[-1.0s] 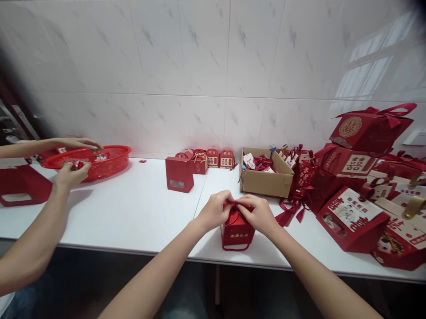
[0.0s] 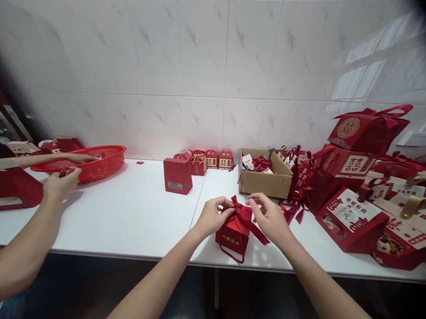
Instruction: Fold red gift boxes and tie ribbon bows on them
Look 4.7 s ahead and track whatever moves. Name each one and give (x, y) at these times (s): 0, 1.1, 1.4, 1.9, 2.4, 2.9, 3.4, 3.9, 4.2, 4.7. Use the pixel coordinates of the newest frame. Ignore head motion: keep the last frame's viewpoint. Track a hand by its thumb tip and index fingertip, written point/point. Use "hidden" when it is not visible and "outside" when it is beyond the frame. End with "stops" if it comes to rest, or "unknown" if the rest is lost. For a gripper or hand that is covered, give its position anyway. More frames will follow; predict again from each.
left hand: (234, 209)/(235, 210) (234, 207)/(235, 207) (234, 205)/(234, 206) (229, 206)/(230, 207) (226, 205)/(232, 203) (241, 208)/(239, 211) (239, 209)/(237, 214) (223, 211)/(231, 209) (225, 215)/(232, 213) (230, 213)/(231, 212)
right hand: (248, 202)/(245, 200) (238, 202)/(241, 199) (239, 204)/(239, 205) (245, 207)/(239, 212) (248, 204)/(243, 207) (252, 201)/(254, 210) (253, 228)/(264, 243) (255, 203)/(244, 196) (243, 210)/(235, 202) (247, 209)/(238, 202)

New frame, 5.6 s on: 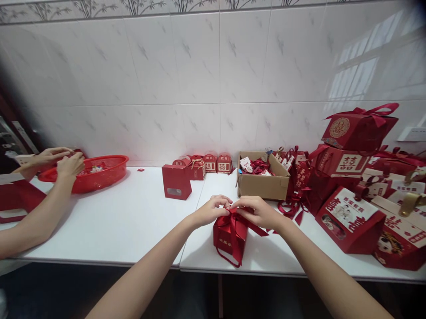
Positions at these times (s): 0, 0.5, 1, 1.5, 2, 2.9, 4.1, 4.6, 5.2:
red hexagonal gift box with ribbon bow: (230, 233) (231, 233) (232, 234) (234, 237) (235, 241) (239, 236) (239, 238) (243, 230) (389, 61)
left hand: (228, 214)/(229, 216) (230, 211)/(225, 215) (231, 211)/(225, 211) (236, 214)/(226, 217) (245, 214)/(232, 219) (248, 218)/(228, 217) (240, 216)/(231, 223) (234, 210)/(230, 208) (219, 234)/(218, 225)
right hand: (239, 211)/(231, 213) (241, 217)/(232, 219) (244, 219)/(235, 219) (241, 219)/(238, 221) (243, 207)/(243, 212) (245, 205)/(245, 209) (243, 213)/(244, 217) unknown

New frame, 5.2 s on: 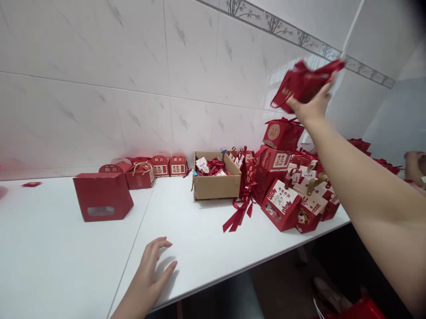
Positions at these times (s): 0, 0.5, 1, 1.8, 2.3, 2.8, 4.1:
red hexagonal gift box with ribbon bow: (301, 87) (289, 111) (291, 109) (278, 115) stops
red gift box with oval window: (103, 197) (103, 197) (103, 197) (103, 197) (125, 196) (143, 195) (172, 214)
left hand: (170, 258)/(169, 246) (170, 266)/(173, 251) (162, 273)/(177, 242) (155, 256)/(145, 240) unknown
right hand: (287, 104)/(332, 79) (285, 113)/(313, 98) (277, 122)/(314, 101) (193, 231)/(190, 208) (195, 226)/(192, 206) (183, 224)/(186, 206) (185, 211)/(180, 200)

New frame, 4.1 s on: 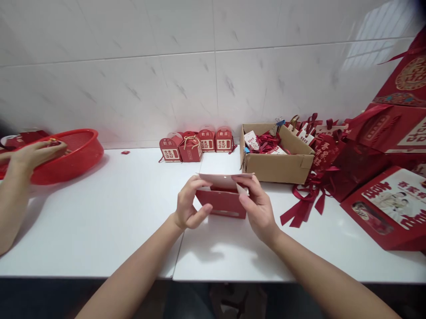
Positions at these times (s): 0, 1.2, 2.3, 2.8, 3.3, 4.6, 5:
red gift box with oval window: (224, 198) (215, 199) (212, 197) (220, 203) (213, 202) (239, 200) (237, 204)
white illustrated wedding card: hidden hidden hidden hidden hidden (259, 181) (244, 194)
left hand: (210, 206)/(211, 187) (212, 209)/(220, 190) (203, 190)/(194, 171) (207, 187)/(209, 183) (202, 180)/(199, 178) (230, 182)/(228, 172) (226, 182)/(231, 173)
right hand: (240, 195)/(233, 181) (239, 200)/(232, 186) (237, 201)/(244, 173) (241, 186)/(238, 179) (258, 156)/(251, 142) (272, 174)/(271, 162) (252, 180)/(249, 172)

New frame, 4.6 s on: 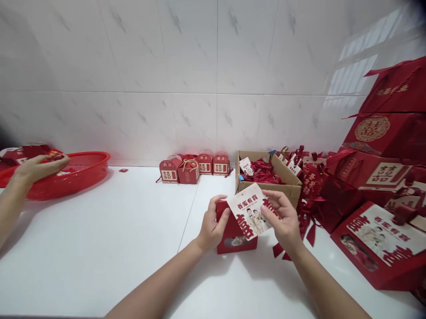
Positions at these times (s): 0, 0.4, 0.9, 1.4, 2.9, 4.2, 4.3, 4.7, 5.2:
white illustrated wedding card: (254, 211) (240, 224) (238, 221) stops
dark red handle strap: hidden hidden hidden hidden hidden hidden hidden (262, 149) (235, 194)
left hand: (228, 210)/(226, 200) (223, 210)/(229, 201) (230, 210)/(229, 202) (230, 209)/(228, 203) (229, 210)/(222, 214) stops
right hand: (265, 205)/(264, 193) (248, 209)/(245, 201) (241, 209)/(242, 202) (240, 209)/(241, 205) (255, 183)/(246, 176) unknown

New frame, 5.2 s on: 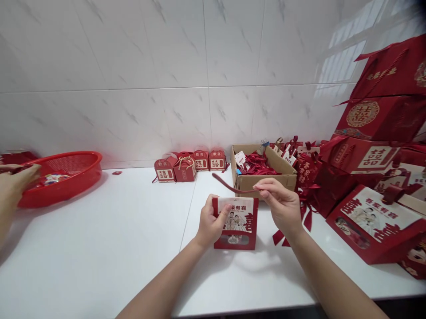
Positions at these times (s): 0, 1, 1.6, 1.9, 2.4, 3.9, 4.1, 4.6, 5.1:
red gift box with oval window: (236, 224) (235, 226) (237, 230) (239, 238) (244, 239) (246, 234) (247, 230) (243, 230) (240, 229)
white illustrated wedding card: (236, 215) (235, 216) (238, 220) (240, 228) (243, 231) (245, 226) (246, 222) (242, 220) (241, 219)
dark red handle strap: (232, 188) (223, 226) (234, 227) (230, 220) (228, 221) (230, 211) (238, 213) (244, 222) (235, 219)
left hand: (229, 204)/(223, 206) (230, 204)/(223, 209) (234, 209)/(222, 215) (235, 223)/(225, 219) (249, 199)/(257, 199) (226, 201)/(228, 203) (236, 207)/(232, 202) (234, 208)/(229, 206) (234, 208)/(230, 208)
right hand: (261, 192)/(258, 188) (254, 216)/(248, 213) (250, 204)/(243, 204) (249, 205)/(243, 201) (251, 209)/(244, 203) (250, 200)/(248, 202) (251, 199)/(249, 202) (249, 209)/(252, 212) (243, 210)/(245, 212)

